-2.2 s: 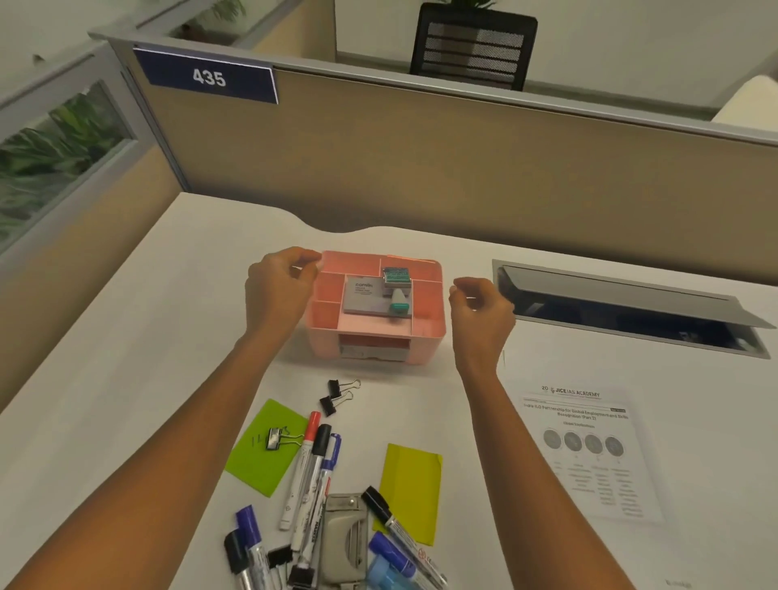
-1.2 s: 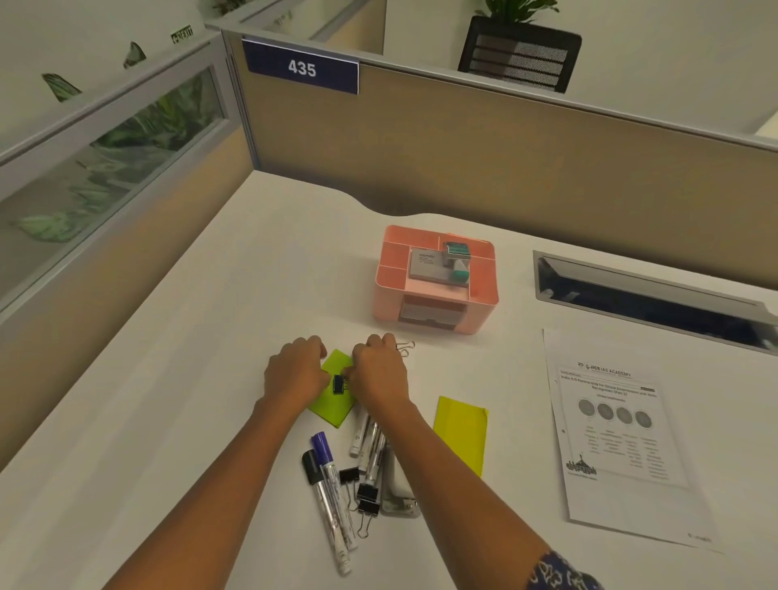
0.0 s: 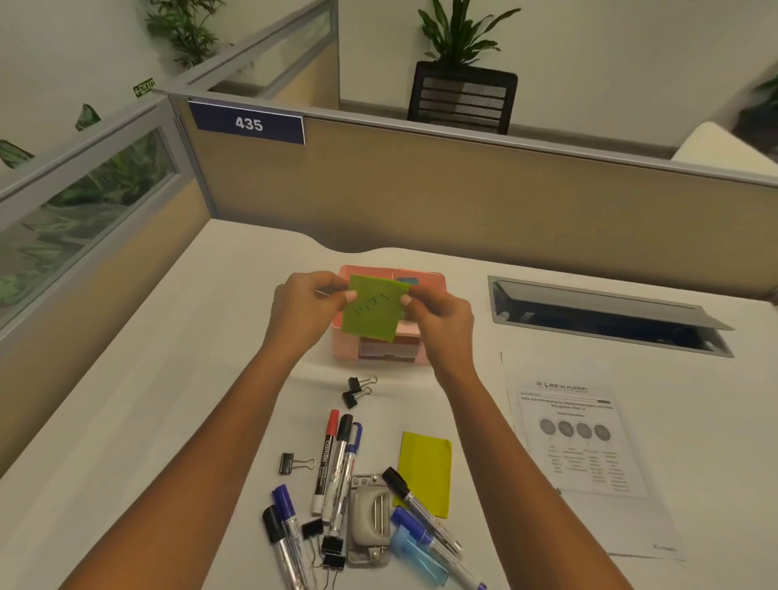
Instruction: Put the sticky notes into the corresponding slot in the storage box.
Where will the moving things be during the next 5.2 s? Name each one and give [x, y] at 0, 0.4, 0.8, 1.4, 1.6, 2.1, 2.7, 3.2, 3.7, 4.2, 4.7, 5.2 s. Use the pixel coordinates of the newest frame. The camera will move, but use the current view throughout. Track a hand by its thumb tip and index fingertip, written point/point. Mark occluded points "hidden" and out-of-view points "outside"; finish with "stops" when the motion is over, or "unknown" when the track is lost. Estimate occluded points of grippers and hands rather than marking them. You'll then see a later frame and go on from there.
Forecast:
green sticky note pad: [374, 308] [426, 241] [425, 257] [422, 276] stops
yellow sticky note pad: [424, 473] [424, 473] [424, 473] [424, 473] [424, 473] [427, 473] [434, 460] [450, 384] [443, 241] [427, 262] [426, 281] [426, 281]
left hand: [356, 288]/[352, 281] [407, 225]/[406, 224] [407, 242]/[404, 241] [372, 275]/[370, 273] [377, 338]/[374, 337] [417, 440]/[394, 436] [418, 428]/[407, 420] [437, 362]/[432, 355] [423, 228]/[420, 222] [409, 244]/[404, 242] [369, 261]/[369, 259] [319, 400]/[316, 392]
right hand: [411, 295]/[408, 284] [459, 232]/[456, 226] [454, 246]/[450, 242] [473, 294]/[475, 290] [467, 355]/[469, 354] [440, 447]/[461, 453] [454, 447]/[457, 440] [481, 375]/[483, 363] [474, 238]/[470, 233] [451, 251]/[450, 249] [462, 273]/[460, 269] [394, 393]/[399, 389]

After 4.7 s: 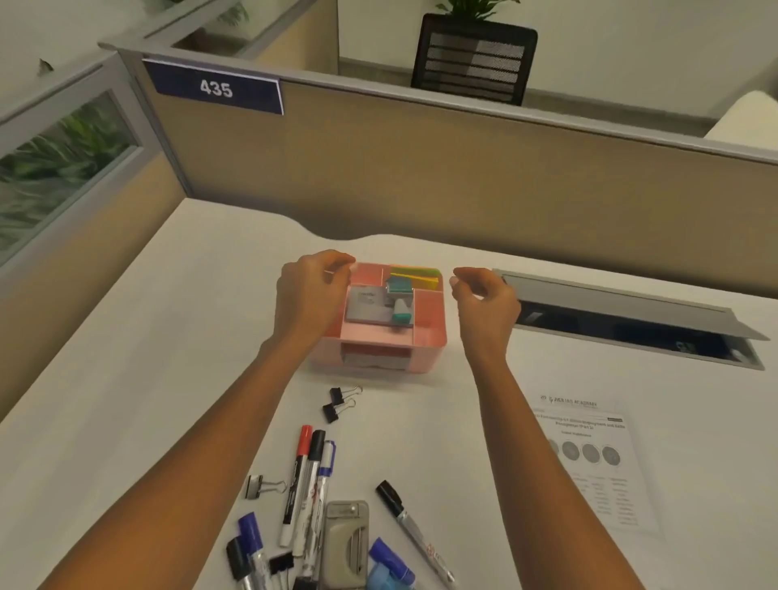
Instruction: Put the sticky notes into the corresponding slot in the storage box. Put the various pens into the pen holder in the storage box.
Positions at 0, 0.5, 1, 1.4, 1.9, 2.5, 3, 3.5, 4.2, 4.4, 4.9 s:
slim black marker and blue pen: [312, 496] [312, 496] [302, 508] [308, 491] [324, 473] [428, 393] [434, 292] [433, 300] [427, 304] stops
red-capped marker: [295, 484] [295, 484] [283, 498] [286, 467] [290, 488] [295, 484] [309, 479] [330, 469] [364, 439] [397, 433] [457, 392]
pair of black and blue markers: [410, 550] [410, 550] [410, 550] [410, 550] [410, 550] [410, 550] [410, 550] [410, 550] [410, 550] [410, 550] [425, 587]
left hand: [351, 262]/[352, 258] [290, 422]/[289, 411] [297, 465]/[287, 445] [300, 455]/[287, 449] [304, 452]/[289, 449] [308, 451]/[291, 448] [319, 451]/[305, 443] [342, 443]/[331, 433] [372, 423]/[363, 413] [405, 422]/[397, 409] [424, 556]/[433, 498]
right hand: [461, 277]/[460, 271] [377, 417]/[384, 410] [311, 462]/[329, 438] [313, 439]/[326, 427] [323, 437]/[331, 428] [436, 335]/[449, 322] [437, 257]/[445, 244] [430, 281]/[431, 268] [451, 296]/[467, 288] [390, 385]/[400, 377] [456, 351]/[455, 345]

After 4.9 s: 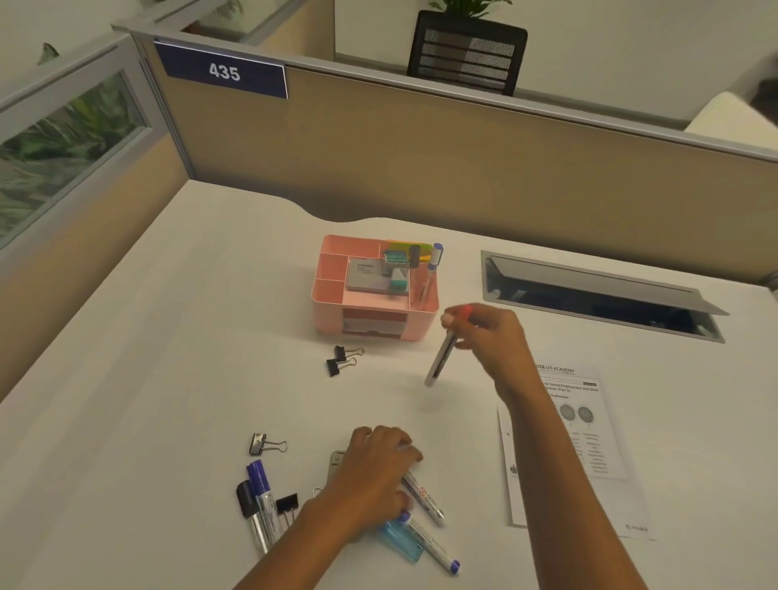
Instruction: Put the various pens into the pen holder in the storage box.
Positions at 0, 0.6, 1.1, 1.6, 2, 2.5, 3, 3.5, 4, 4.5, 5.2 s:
red-capped marker: [447, 346] [434, 279] [420, 277] stops
pair of black and blue markers: [418, 513] [430, 490] [424, 463] [410, 439] [403, 414] [438, 338] [434, 261] [418, 270] stops
pair of black and blue markers: [261, 522] [261, 522] [261, 522] [261, 522] [261, 522] [261, 522] [255, 547] [254, 526] [249, 510] [329, 403] [421, 335]
left hand: [417, 491]/[425, 443] [401, 473]/[428, 457] [395, 484]/[410, 459] [399, 432]/[404, 432] [393, 409]/[395, 413] [339, 372]/[325, 325] [268, 489]/[210, 521] [285, 476]/[246, 490] [280, 458]/[260, 468] [346, 362]/[340, 350] [416, 331]/[405, 299]
right hand: [447, 308]/[446, 306] [432, 250]/[441, 251] [456, 292]/[460, 284] [408, 449]/[406, 433] [401, 415]/[398, 406] [431, 339]/[431, 325] [421, 259]/[435, 253] [412, 274]/[429, 265] [451, 282]/[459, 269] [350, 379]/[348, 353] [416, 319]/[420, 302]

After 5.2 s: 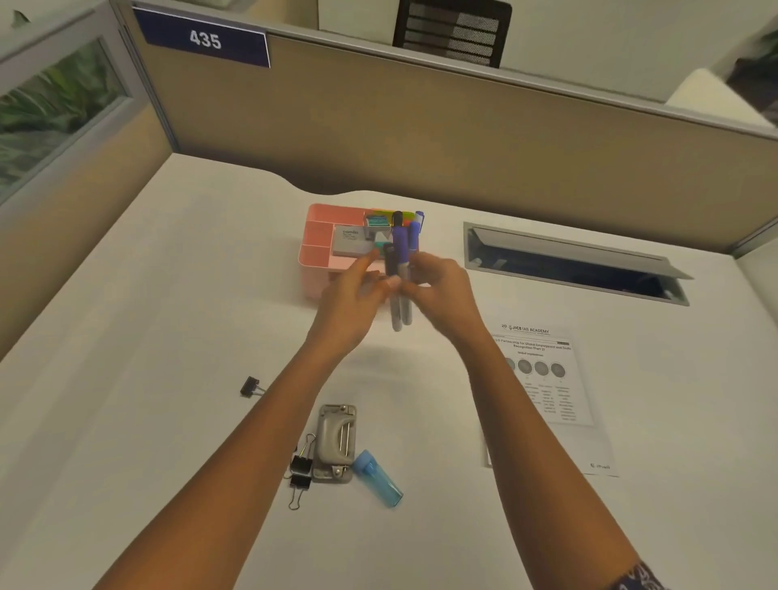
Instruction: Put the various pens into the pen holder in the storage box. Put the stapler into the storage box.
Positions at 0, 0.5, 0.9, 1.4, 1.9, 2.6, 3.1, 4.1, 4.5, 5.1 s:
pair of black and blue markers: [399, 280] [415, 227] [410, 239] [399, 237] stops
light blue translucent tube: [378, 479] [388, 494] [392, 447] [371, 358] [337, 268] [317, 207] [313, 217] [323, 238] stops
grey metal hole punch: [336, 443] [336, 443] [336, 443] [336, 443] [336, 443] [336, 443] [333, 443] [315, 388] [311, 321] [321, 248]
left hand: [396, 284]/[386, 256] [365, 472]/[391, 449] [367, 449]/[384, 441] [367, 357]/[380, 341] [338, 276]/[340, 247] [290, 238]/[284, 216] [353, 415]/[325, 390] [323, 366]/[318, 360] [311, 298]/[325, 309] [311, 235]/[321, 224]
right hand: [396, 274]/[400, 260] [405, 229]/[417, 218] [402, 247]/[410, 237] [423, 234]/[432, 226] [353, 263]/[351, 254] [317, 218]/[312, 183] [310, 223]/[309, 201] [323, 240]/[314, 234] [332, 301]/[310, 281] [344, 236]/[330, 221]

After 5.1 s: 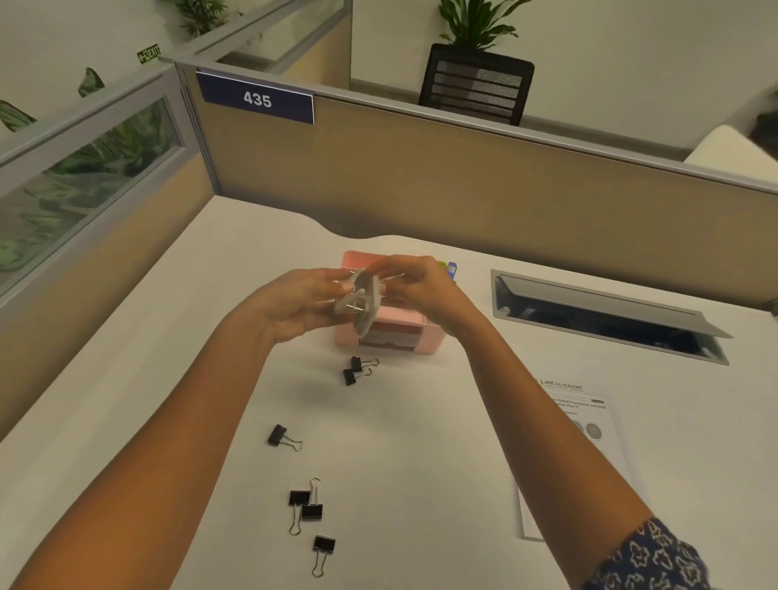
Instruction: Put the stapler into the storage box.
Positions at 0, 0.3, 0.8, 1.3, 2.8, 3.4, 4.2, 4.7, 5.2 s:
grey metal hole punch: [361, 303] [362, 246] [369, 213] [363, 230] [370, 247] [366, 251] [361, 256] stops
left hand: [353, 291]/[363, 280] [350, 236]/[359, 237] [361, 223]/[351, 227] [356, 223]/[354, 215] [355, 251]/[349, 238] [360, 256]/[355, 262] [351, 255]/[349, 258] [346, 283]/[334, 273] [338, 302]/[332, 296]
right hand: [382, 290]/[369, 275] [382, 231]/[372, 225] [383, 214]/[381, 201] [377, 218]/[368, 209] [381, 252]/[375, 229] [367, 251]/[368, 247] [368, 249]/[363, 245] [406, 292]/[402, 286] [388, 345]/[387, 325]

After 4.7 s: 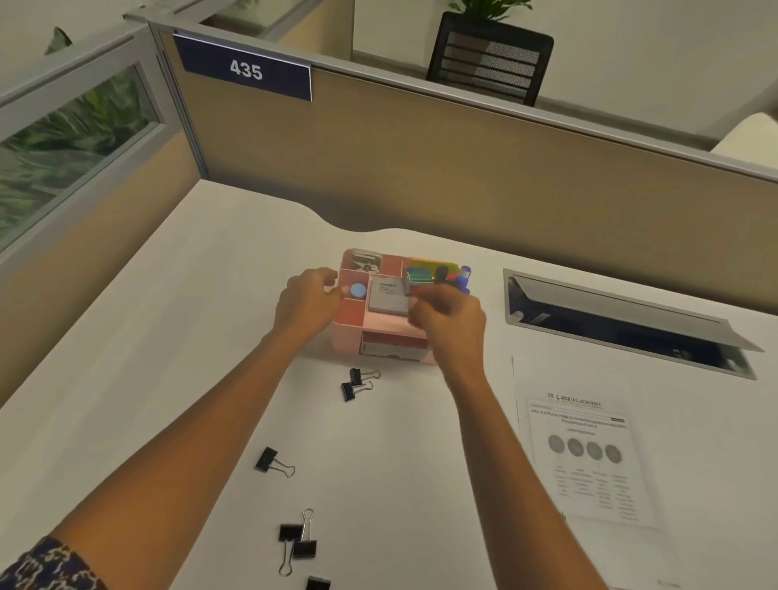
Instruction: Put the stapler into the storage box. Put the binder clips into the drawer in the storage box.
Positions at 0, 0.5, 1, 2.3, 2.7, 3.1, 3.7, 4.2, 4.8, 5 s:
clear plastic drawer: [394, 347] [388, 347] [389, 360] stops
pair of black binder clips: [355, 384] [355, 384] [355, 384] [352, 404] [370, 421] [368, 429] [381, 392] [387, 378] [393, 362] [393, 362]
left hand: [346, 287]/[332, 274] [337, 309]/[330, 302] [324, 330]/[319, 317] [346, 409]/[347, 391] [359, 422]/[362, 407] [366, 436]/[365, 417] [356, 437]/[361, 421] [322, 440]/[333, 427] [286, 450]/[294, 438] [284, 459]/[291, 444]
right hand: [415, 304]/[411, 296] [392, 361]/[392, 338] [394, 379]/[391, 361] [372, 425]/[358, 397] [375, 430]/[374, 414] [380, 437]/[375, 419] [383, 395]/[378, 383] [390, 356]/[392, 332] [331, 494]/[322, 467] outside/[286, 546]

